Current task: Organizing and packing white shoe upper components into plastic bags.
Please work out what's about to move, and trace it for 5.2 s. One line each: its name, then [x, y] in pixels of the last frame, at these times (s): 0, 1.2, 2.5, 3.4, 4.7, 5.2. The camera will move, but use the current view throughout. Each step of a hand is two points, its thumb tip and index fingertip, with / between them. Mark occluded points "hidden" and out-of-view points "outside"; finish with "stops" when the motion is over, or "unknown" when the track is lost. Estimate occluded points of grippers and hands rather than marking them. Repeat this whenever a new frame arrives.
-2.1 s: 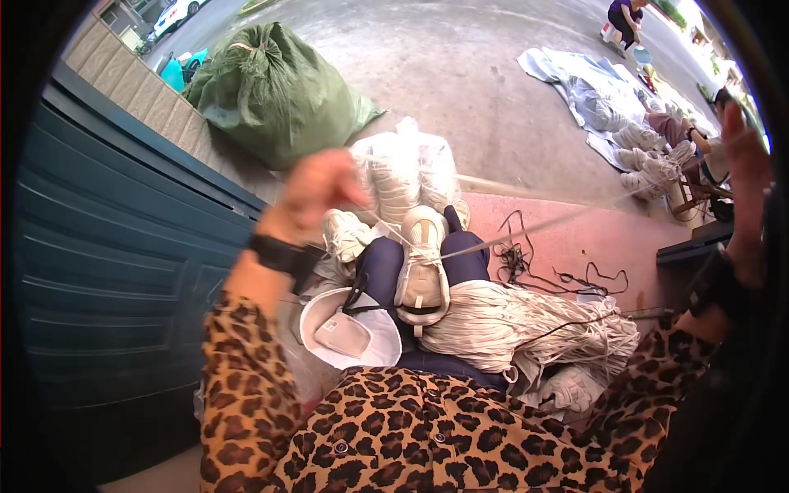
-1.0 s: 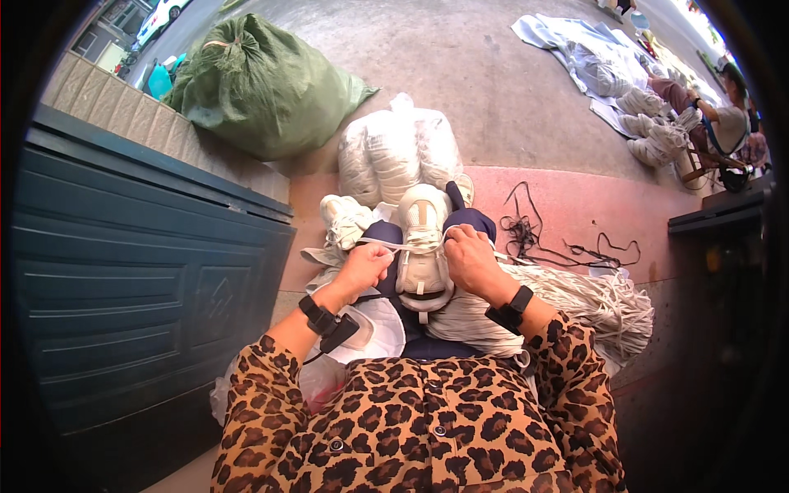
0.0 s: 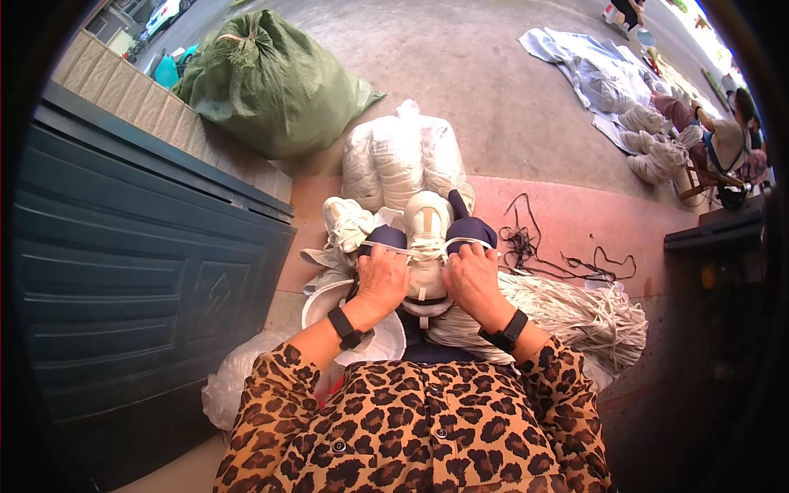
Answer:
white flat shoelace: [427, 250] [456, 255] [460, 252] [405, 246] [426, 242] [421, 241]
left hand: [414, 273]/[402, 264] [422, 239]/[424, 234] [431, 243]/[431, 246] [281, 183]/[282, 173] [413, 264]/[415, 261] [412, 264]/[415, 259]

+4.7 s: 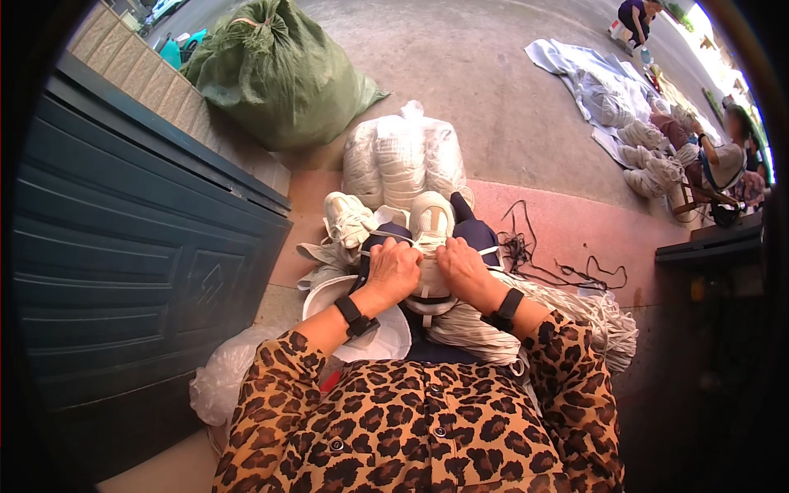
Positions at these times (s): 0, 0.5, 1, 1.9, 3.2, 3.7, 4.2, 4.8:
white flat shoelace: [428, 245] [422, 244] [424, 242] [429, 248] [427, 245] [420, 240] [442, 253] [440, 248]
left hand: [414, 266]/[416, 263] [412, 266]/[416, 262] [420, 267]/[418, 260] [415, 247]/[419, 241] [426, 259]/[423, 254] [432, 259]/[435, 248] [439, 252]/[433, 254] [439, 251]/[434, 254]
right hand: [445, 264]/[444, 259] [438, 258]/[438, 255] [431, 262]/[430, 257] [444, 247]/[442, 246] [435, 250]/[433, 249] [425, 244]/[425, 245] [463, 267]/[460, 246] [450, 267]/[451, 253]

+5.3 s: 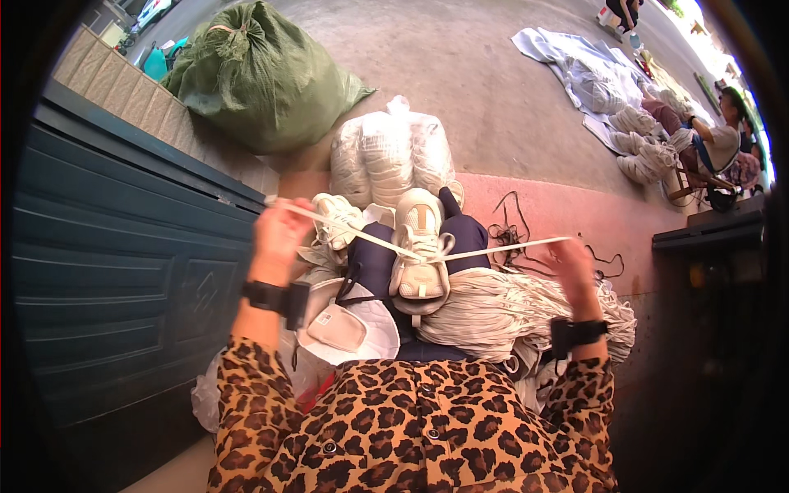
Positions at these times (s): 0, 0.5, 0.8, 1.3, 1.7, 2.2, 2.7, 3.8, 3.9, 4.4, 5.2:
white flat shoelace: [425, 258] [421, 260] [418, 259] [417, 256] [418, 255] [420, 258] [453, 243] [417, 250] [418, 250] [420, 251] [422, 256]
left hand: [280, 201]/[290, 205] [280, 200]/[286, 199] [387, 267]/[390, 269] [388, 263]/[386, 262] [396, 264]/[392, 262] [398, 267]/[395, 257] [444, 243]/[446, 225] [396, 259]/[397, 233] [397, 259]/[396, 232] [399, 244]/[397, 235] [277, 184]/[279, 188]
right hand: [563, 251]/[558, 247] [552, 241]/[550, 235] [448, 273]/[447, 271] [444, 266]/[442, 260] [443, 264]/[446, 260] [444, 274]/[444, 266] [440, 277]/[438, 267] [409, 273]/[413, 271] [405, 273]/[410, 271] [596, 137]/[608, 181] [519, 221]/[512, 224]

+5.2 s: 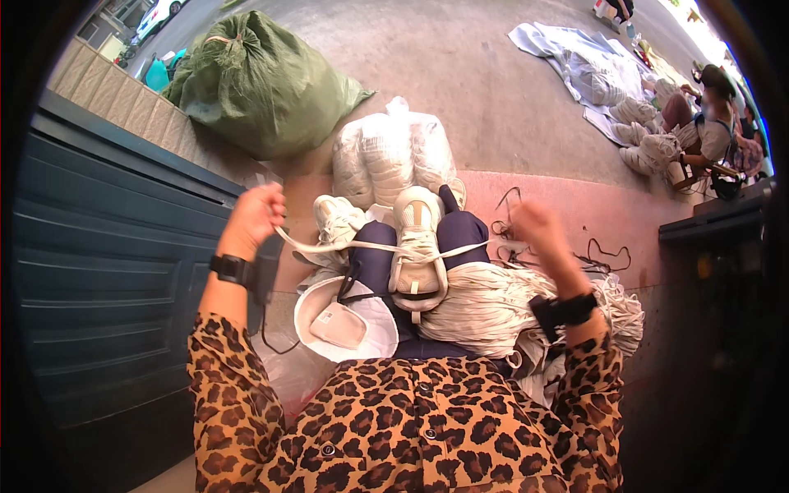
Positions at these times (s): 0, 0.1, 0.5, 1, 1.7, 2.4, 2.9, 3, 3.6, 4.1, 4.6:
white flat shoelace: [419, 253] [417, 254] [415, 253] [415, 251] [416, 253] [431, 244] [429, 258] [428, 264] [402, 256] [431, 246] [421, 256]
left hand: [276, 187]/[278, 191] [325, 218]/[328, 223] [385, 266]/[382, 271] [390, 264]/[384, 268] [396, 277]/[388, 270] [438, 245]/[431, 242] [413, 251]/[410, 248] [409, 257]/[407, 253] [357, 266]/[356, 260] [416, 257]/[418, 242] [288, 174]/[297, 174]
right hand: [515, 215]/[509, 218] [470, 255]/[468, 257] [444, 265]/[447, 264] [441, 265]/[446, 261] [442, 270]/[451, 270] [441, 263]/[437, 250] [465, 221]/[463, 226] [431, 261]/[433, 269] [398, 280]/[404, 272] [556, 168]/[546, 206] [542, 174]/[536, 187]

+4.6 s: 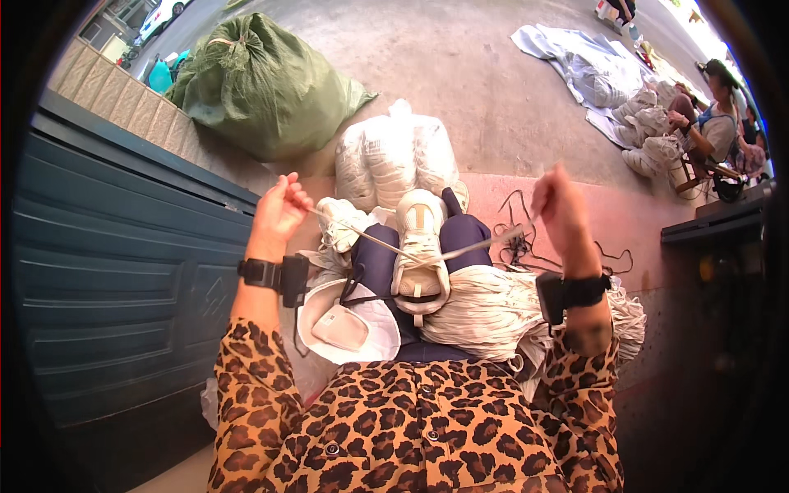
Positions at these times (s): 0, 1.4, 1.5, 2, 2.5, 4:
white shoe upper: [419, 251] [419, 251] [420, 251] [419, 251] [421, 252] [402, 229]
left hand: [291, 176]/[301, 177] [396, 282]/[394, 277] [396, 283]/[396, 276] [419, 258]/[417, 251] [335, 342]/[341, 327] [425, 283]/[420, 273]
right hand: [545, 177]/[539, 190] [447, 281]/[447, 274] [447, 281]/[447, 274] [435, 259]/[439, 254] [473, 291]/[476, 289] [440, 226]/[440, 197]

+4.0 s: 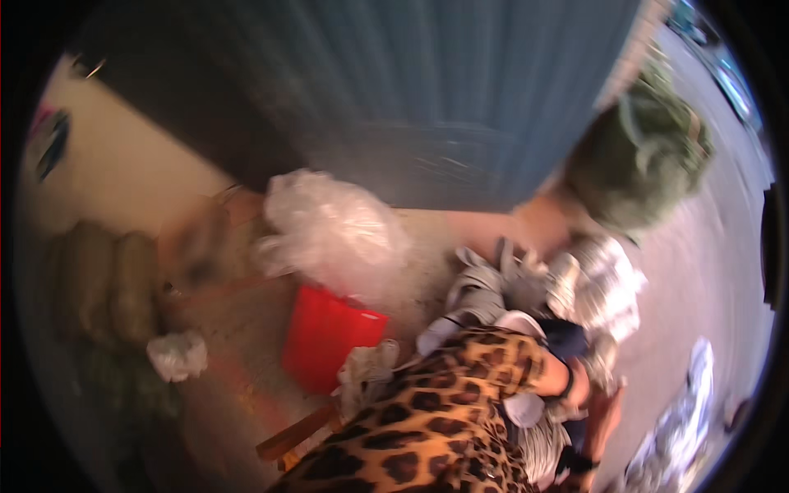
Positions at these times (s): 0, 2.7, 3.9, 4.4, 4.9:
red tote bag: [330, 339] [330, 339] [352, 345] [371, 351] [489, 340]
left hand: [545, 388]/[548, 378] [512, 230]/[513, 226] [385, 323]/[383, 311] [413, 369]/[413, 367] [437, 445]/[445, 445]
right hand: [601, 389]/[620, 379] [615, 449]/[616, 449] [632, 440]/[635, 434] [643, 400]/[643, 393] [537, 340]/[546, 323]

